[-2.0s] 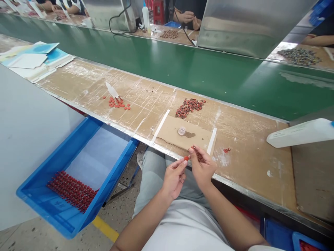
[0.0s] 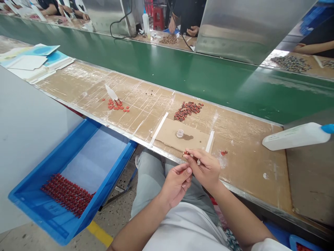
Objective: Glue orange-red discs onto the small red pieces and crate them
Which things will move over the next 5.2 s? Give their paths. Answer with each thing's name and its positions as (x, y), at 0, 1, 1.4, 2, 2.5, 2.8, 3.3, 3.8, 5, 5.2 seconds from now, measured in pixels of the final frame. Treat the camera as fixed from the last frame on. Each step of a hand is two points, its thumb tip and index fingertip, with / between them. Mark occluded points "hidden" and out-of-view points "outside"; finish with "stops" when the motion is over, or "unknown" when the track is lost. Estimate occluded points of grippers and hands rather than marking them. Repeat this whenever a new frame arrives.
small red patterned piece: (187, 153) (190, 149) (188, 151) (192, 150) (193, 149) (198, 143) (201, 140) (185, 147) (182, 128) (182, 128)
orange-red disc: hidden (185, 160) (184, 160) (182, 158) (188, 156) (192, 149) (194, 145) (177, 151) (163, 136) (163, 136)
left hand: (191, 168)/(193, 166) (183, 162)/(185, 157) (183, 161)/(186, 157) (180, 159)/(184, 155) (186, 156)/(190, 153) (189, 149)/(195, 148) (191, 144)/(197, 143) (174, 151)/(179, 150) (163, 138)/(163, 134) (163, 138)/(162, 134)
right hand: (188, 157)/(185, 152) (188, 153)/(189, 146) (190, 156)/(187, 148) (192, 156)/(190, 149) (196, 155)/(194, 147) (202, 150)/(199, 139) (203, 146)/(201, 136) (187, 152)/(184, 144) (182, 130)/(182, 126) (181, 131)/(182, 127)

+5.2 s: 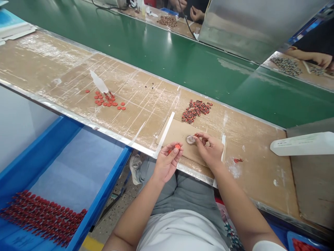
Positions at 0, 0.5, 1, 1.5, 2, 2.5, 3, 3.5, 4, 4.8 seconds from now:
small red patterned piece: (198, 135) (197, 136) (200, 135) (199, 137) (197, 137) (205, 141) (204, 154) (211, 160) (213, 164) (209, 167)
orange-red disc: (178, 146) (176, 146) (176, 146) (177, 146) (176, 146) (180, 147) (192, 158) (199, 165) stops
left hand: (178, 149)/(176, 144) (176, 149)/(174, 144) (175, 149)/(175, 143) (175, 149)/(175, 144) (174, 149)/(174, 144) (179, 150)/(179, 144) (191, 160)/(191, 154) (198, 168)/(198, 161) (199, 171)/(199, 164) (197, 171)/(197, 163)
right hand: (197, 138)/(197, 134) (196, 139)/(196, 135) (198, 138)/(199, 133) (196, 140)/(199, 135) (195, 140)/(197, 136) (201, 143)/(206, 139) (200, 159)/(206, 152) (209, 165)/(211, 158) (210, 170)/(215, 162) (204, 172)/(212, 165)

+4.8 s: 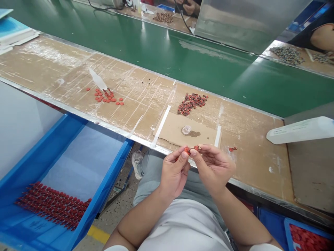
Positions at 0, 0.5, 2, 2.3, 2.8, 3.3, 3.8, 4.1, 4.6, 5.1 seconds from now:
small red patterned piece: (196, 149) (196, 149) (197, 151) (196, 150) (197, 154) (200, 158) (204, 165) (205, 166) (208, 161) (211, 162)
orange-red disc: (187, 150) (187, 150) (188, 152) (188, 152) (189, 154) (191, 158) (194, 162) (195, 163) (197, 163) (201, 167)
left hand: (186, 152)/(187, 147) (186, 152)/(186, 148) (190, 156)/(186, 149) (189, 156)/(186, 149) (191, 158)/(188, 151) (192, 164)/(189, 155) (196, 168)/(192, 165) (197, 170)/(194, 168) (199, 170)/(196, 166) (200, 174)/(200, 170)
right hand: (192, 153)/(199, 146) (191, 155)/(200, 147) (191, 155)/(201, 149) (191, 155)/(200, 148) (197, 158)/(203, 152) (199, 162)/(206, 158) (199, 166)/(208, 166) (199, 167)/(210, 169) (203, 165)/(213, 160) (207, 168)/(218, 161)

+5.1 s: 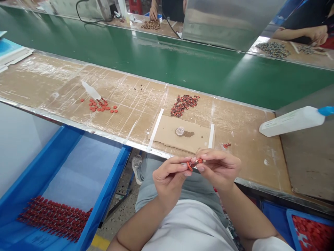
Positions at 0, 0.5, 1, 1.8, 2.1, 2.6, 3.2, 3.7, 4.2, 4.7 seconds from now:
small red patterned piece: (198, 161) (194, 161) (193, 164) (195, 166) (195, 167) (197, 169) (221, 159) (233, 151) (241, 146) (241, 146)
orange-red disc: (189, 166) (190, 170) (193, 175) (195, 180) (195, 180) (198, 182) (218, 166) (231, 154) (238, 147) (238, 147)
left hand: (189, 173)/(187, 169) (190, 171)/(184, 166) (189, 175)/(189, 174) (192, 180)/(191, 178) (192, 180)/(191, 178) (195, 182)/(198, 183) (186, 160)/(187, 157) (183, 150)/(192, 144) (185, 149)/(196, 145) (182, 151)/(194, 148)
right hand: (196, 167)/(203, 159) (194, 167)/(195, 156) (194, 168)/(190, 159) (197, 175)/(195, 162) (197, 175)/(196, 163) (198, 178)/(196, 163) (224, 163)/(227, 155) (240, 146)/(243, 142) (217, 169)/(221, 161) (193, 172)/(194, 161)

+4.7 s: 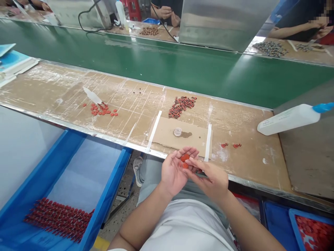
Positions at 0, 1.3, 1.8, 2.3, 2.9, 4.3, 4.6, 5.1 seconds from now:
small red patterned piece: hidden hidden hidden hidden hidden (192, 123) (193, 122) (182, 128)
orange-red disc: (185, 158) (183, 157) (174, 156) (170, 155) (158, 152) (160, 150) (157, 142) (160, 136)
orange-red disc: (185, 166) (180, 165) (172, 165) (167, 164) hidden hidden hidden hidden
left hand: (178, 151)/(189, 148) (181, 155)/(187, 152) (172, 155)/(177, 152) (167, 154)/(169, 149) (158, 156)/(158, 149) (158, 154)/(158, 149) (156, 145)/(155, 140) (159, 137)/(159, 134)
right hand: (189, 171)/(189, 160) (189, 162)/(185, 148) (182, 161)/(174, 149) (180, 150)/(177, 135) (184, 109)/(185, 109) (188, 125)/(187, 124) (190, 124)/(189, 121) (181, 130)/(179, 127)

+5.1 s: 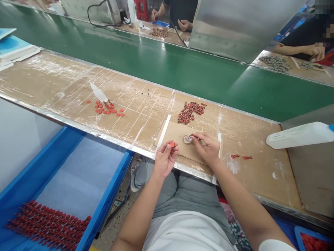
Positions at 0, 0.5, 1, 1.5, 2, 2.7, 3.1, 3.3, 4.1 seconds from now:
small red patterned piece: (195, 136) (193, 137) (199, 132) (199, 155) (197, 158) (195, 159) (197, 161) (202, 164) (211, 168)
orange-red disc: (172, 144) (172, 144) (175, 144) (189, 156) (189, 158) (188, 159) (190, 160) (194, 162) (204, 165)
left hand: (171, 144)/(171, 141) (171, 145)/(170, 141) (175, 147)/(175, 142) (189, 158)/(190, 152) (188, 160)/(189, 154) (188, 162)/(188, 155) (191, 164)/(190, 157) (195, 167)/(193, 158) (204, 169)/(201, 166)
right hand: (194, 139)/(192, 135) (192, 140)/(189, 136) (199, 136)/(200, 131) (200, 161)/(204, 155) (197, 164)/(200, 159) (196, 165)/(199, 160) (197, 167)/(200, 162) (201, 169)/(206, 164) (207, 170)/(214, 167)

